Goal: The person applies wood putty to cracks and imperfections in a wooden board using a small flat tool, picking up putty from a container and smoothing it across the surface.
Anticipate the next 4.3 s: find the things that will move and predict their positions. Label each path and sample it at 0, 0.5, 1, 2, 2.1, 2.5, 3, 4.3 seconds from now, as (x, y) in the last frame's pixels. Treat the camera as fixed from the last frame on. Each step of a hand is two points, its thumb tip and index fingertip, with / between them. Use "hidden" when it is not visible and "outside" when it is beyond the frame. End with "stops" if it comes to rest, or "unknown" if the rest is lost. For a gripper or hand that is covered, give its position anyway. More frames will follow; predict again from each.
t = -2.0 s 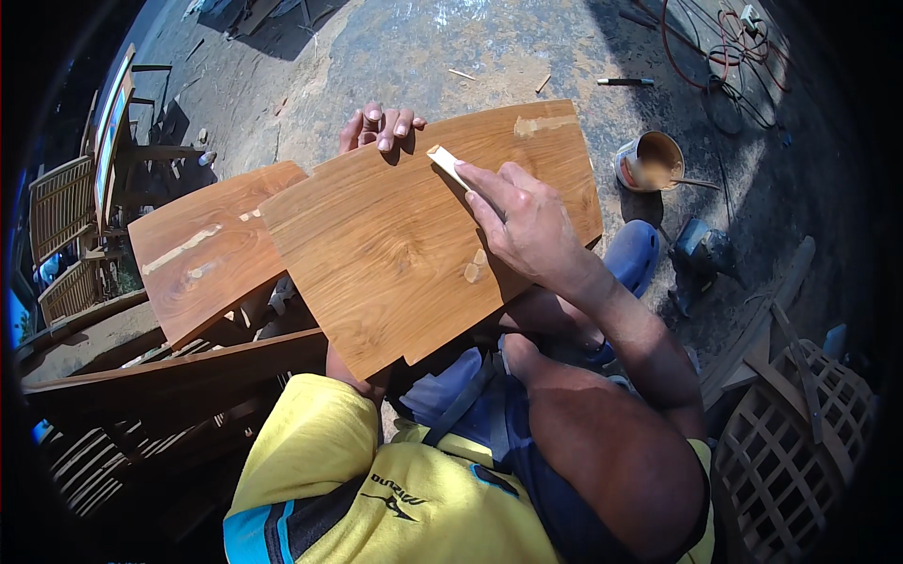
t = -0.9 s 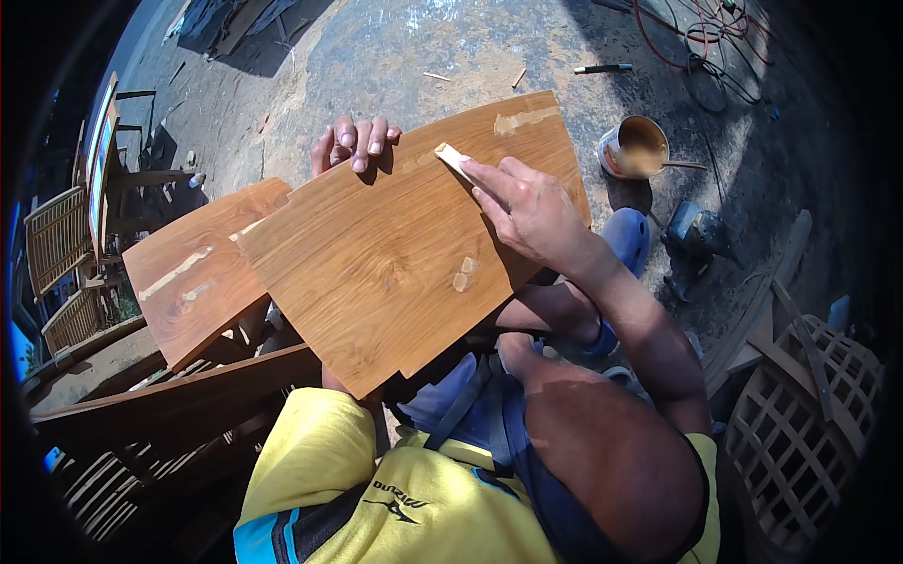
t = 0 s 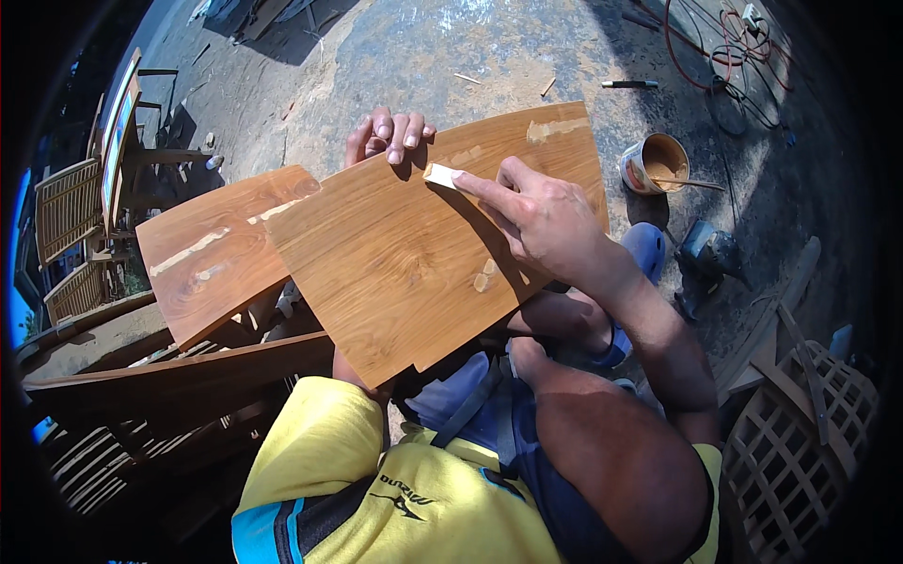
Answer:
notched wooden board with knots: (435, 237) (432, 240) (432, 235) (421, 229) (423, 234) (414, 240) (445, 232) (436, 214)
flat pale putty spatula: (459, 180) (437, 194) (456, 181) (532, 200) (511, 241) (498, 258) (568, 249) (577, 264)
left hand: (365, 110)/(373, 120) (364, 119)/(377, 138) (362, 118)/(377, 141) (360, 140)/(354, 125) (355, 123)/(355, 119) (367, 124)/(370, 122) (382, 122)/(384, 104) (332, 123)/(364, 105)
right hand: (498, 215)/(466, 179) (473, 225)/(445, 191) (499, 208)/(463, 179) (553, 217)/(537, 195) (540, 255)/(521, 233) (542, 273)/(517, 252) (578, 261)/(569, 232) (568, 261)/(574, 228)

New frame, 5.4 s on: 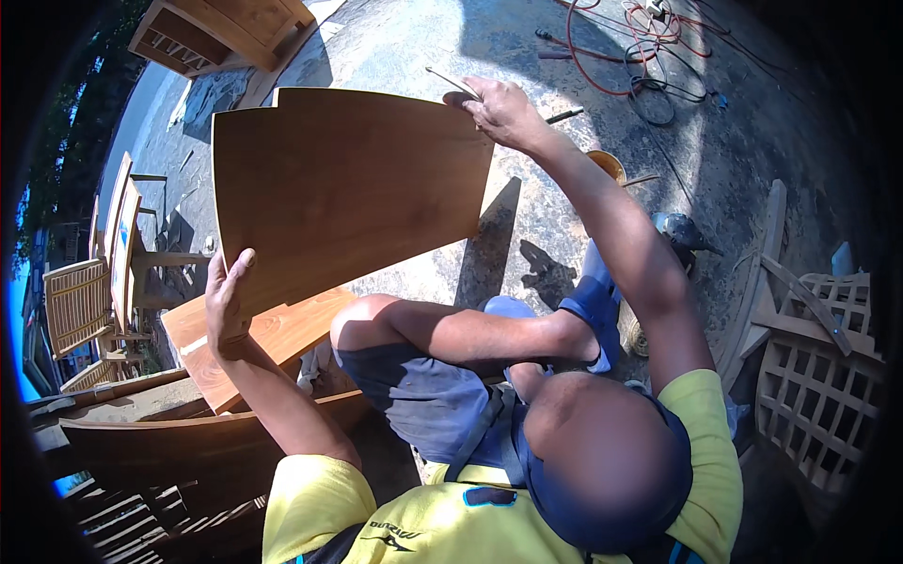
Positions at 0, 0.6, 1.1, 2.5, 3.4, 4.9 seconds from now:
notched wooden board with knots: (346, 183) (317, 244) (325, 254) (386, 260) stops
flat pale putty spatula: (463, 87) (629, 186) (627, 182) (626, 186) (611, 186) (482, 255)
left hand: (233, 262)/(234, 239) (226, 294)/(234, 304) (251, 320)/(251, 306) (301, 347)/(307, 334) (308, 342)/(305, 325) (316, 339)/(309, 321)
right hand: (456, 111)/(459, 98) (618, 177)/(619, 179) (606, 176)/(608, 176) (631, 190)/(626, 181) (619, 179)/(614, 179) (496, 269)/(483, 255)

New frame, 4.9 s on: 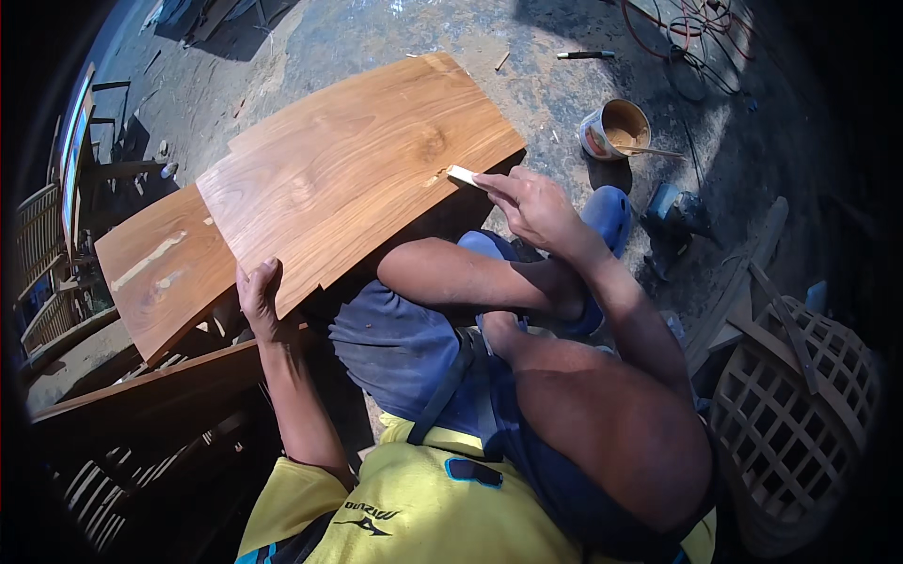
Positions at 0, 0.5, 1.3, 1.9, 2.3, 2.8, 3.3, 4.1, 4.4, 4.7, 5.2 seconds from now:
flat pale putty spatula: (476, 180) (475, 179) (473, 188) (464, 194) (480, 178) (478, 179) (483, 170) (489, 165) (499, 160) (507, 158) (518, 155)
right hand: (490, 199)/(477, 180) (490, 193)/(479, 176) (482, 197)/(465, 178) (482, 207)/(469, 188) (495, 196)/(482, 178) (495, 193)/(484, 176) (499, 185)/(490, 167) (506, 178)/(495, 163) (511, 175)/(499, 160) (518, 169)/(507, 152) (527, 164)/(517, 150)

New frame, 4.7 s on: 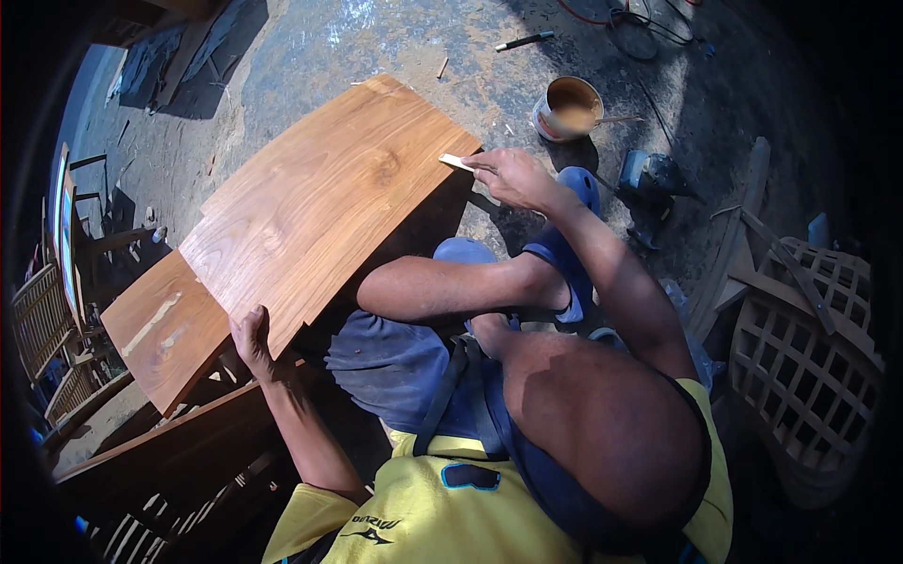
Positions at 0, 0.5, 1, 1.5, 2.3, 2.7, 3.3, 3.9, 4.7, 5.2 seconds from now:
flat pale putty spatula: (464, 164) (475, 158) (482, 148) (485, 145) (442, 186) (512, 118) (597, 110) (604, 105) (414, 211) (408, 215)
right hand: (477, 172)/(464, 157) (485, 164)/(474, 153) (491, 158)/(477, 145) (495, 151)/(485, 143) (455, 194)/(443, 180) (523, 120)/(516, 113) (573, 104)/(572, 102) (614, 113)/(609, 110) (440, 223)/(422, 206) (432, 228)/(417, 212)

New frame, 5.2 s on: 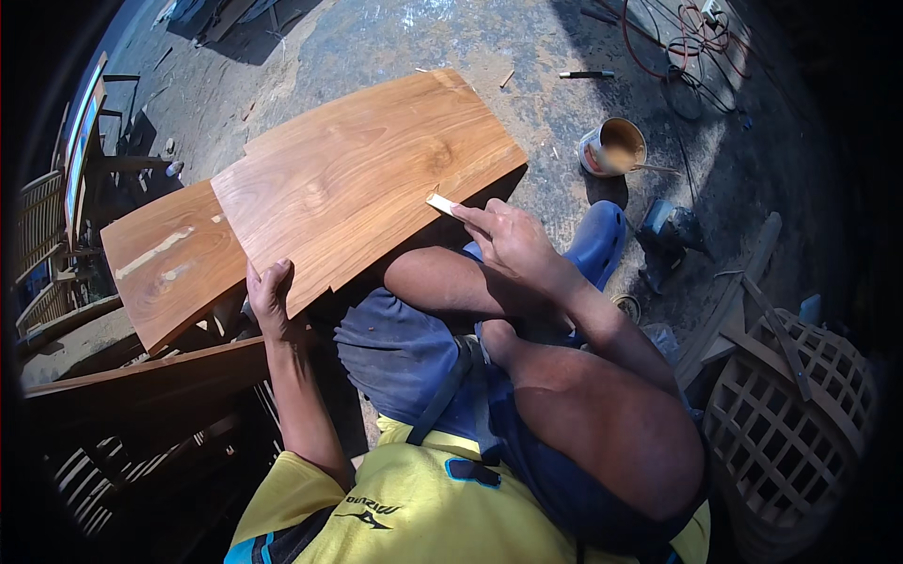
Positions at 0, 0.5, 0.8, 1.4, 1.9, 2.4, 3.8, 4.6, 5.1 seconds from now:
flat pale putty spatula: (453, 209) (460, 192) (491, 180) (479, 180) (450, 210) (434, 214) (474, 176) (482, 201) (508, 178)
right hand: (473, 227)/(462, 208) (481, 202)/(464, 192) (508, 190)/(488, 179) (503, 188)/(484, 179) (468, 230)/(450, 210) (453, 231)/(439, 213) (496, 193)/(475, 181) (496, 211)/(485, 193) (520, 184)/(510, 171)

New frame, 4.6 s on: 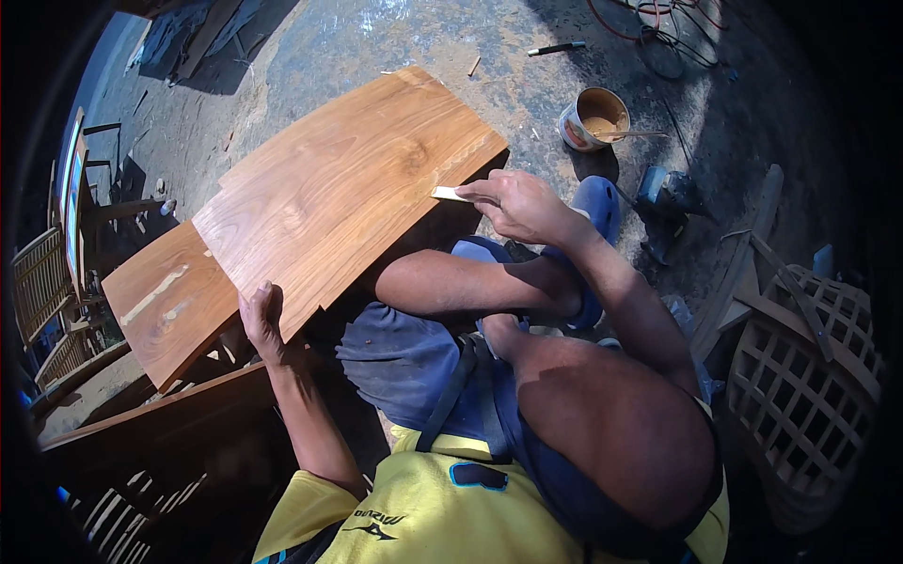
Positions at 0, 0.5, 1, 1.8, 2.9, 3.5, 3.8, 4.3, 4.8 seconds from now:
notched wooden board with knots: (346, 190) (347, 190) (334, 197) (331, 194) (338, 191) (389, 158) stops
flat pale putty spatula: (463, 195) (488, 167) (493, 159) (390, 226) (438, 157) (500, 159) (479, 170) (482, 191) (481, 208)
left hand: (260, 283)/(253, 265) (258, 284)/(251, 267) (256, 280)/(259, 257) (258, 267)/(272, 248) (247, 253)/(271, 233) (377, 242)/(378, 221) (376, 242)/(379, 218) unknown
right hand: (478, 203)/(465, 187) (500, 171)/(489, 160) (510, 164)/(495, 153) (419, 237)/(398, 218) (450, 169)/(436, 155) (516, 175)/(500, 151) (501, 178)/(483, 162) (504, 204)/(491, 189) (506, 222)/(499, 211)

